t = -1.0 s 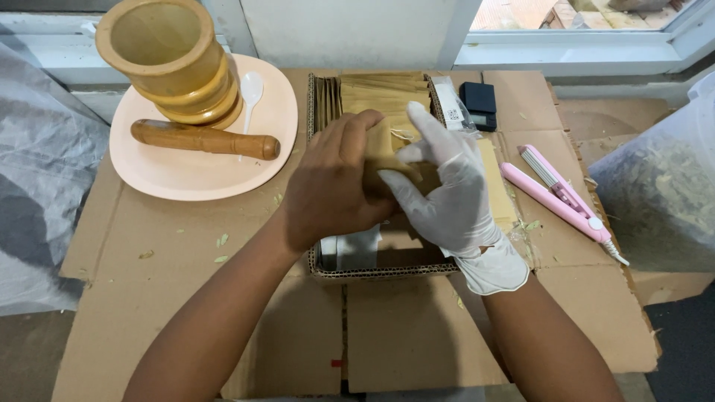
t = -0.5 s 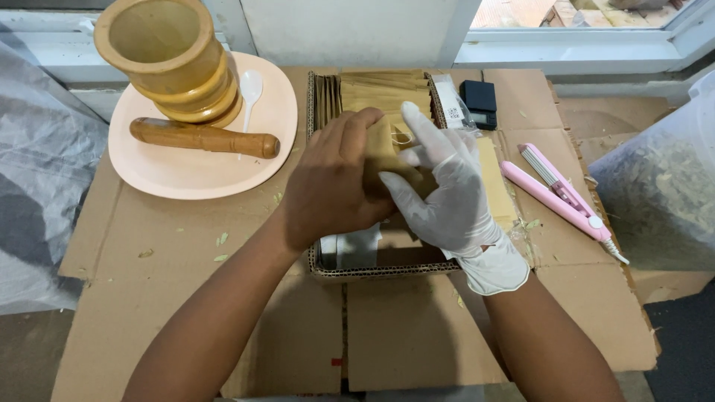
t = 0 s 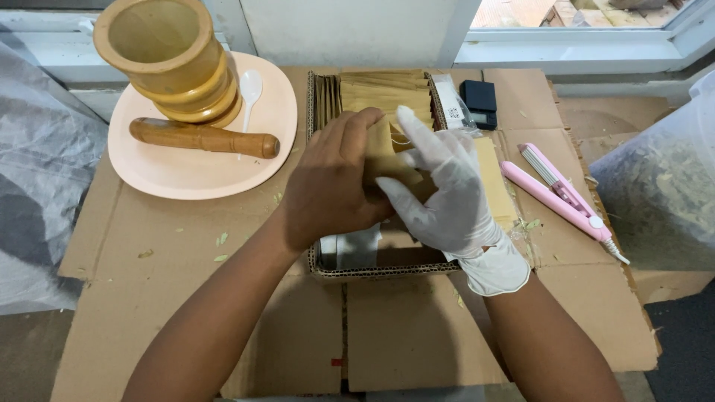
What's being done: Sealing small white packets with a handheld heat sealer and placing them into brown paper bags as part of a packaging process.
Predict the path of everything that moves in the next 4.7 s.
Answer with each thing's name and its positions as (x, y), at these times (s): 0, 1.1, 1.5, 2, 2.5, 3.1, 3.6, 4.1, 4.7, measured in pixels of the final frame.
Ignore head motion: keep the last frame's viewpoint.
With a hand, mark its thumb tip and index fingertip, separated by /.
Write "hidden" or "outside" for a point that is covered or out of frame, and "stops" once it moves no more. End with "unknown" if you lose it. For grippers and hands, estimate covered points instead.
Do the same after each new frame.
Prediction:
brown paper bag: (388, 157) (389, 157) (386, 158) (386, 158) (386, 153) (399, 151) (401, 167) (395, 177) (398, 174)
left hand: (400, 188)/(377, 117) (409, 188)/(377, 114) (398, 185)/(376, 116) (413, 185)/(376, 115) (405, 178)/(370, 112) (402, 173)/(373, 107) (382, 170)/(388, 118) (376, 180)/(384, 145) (368, 166)/(382, 142)
right hand: (386, 175)/(405, 113) (387, 180)/(428, 101) (400, 166)/(428, 112) (390, 175)/(412, 118) (399, 165)/(430, 108) (452, 138)/(450, 108) (440, 144)/(425, 127) (423, 159)/(407, 147) (410, 174)/(417, 135)

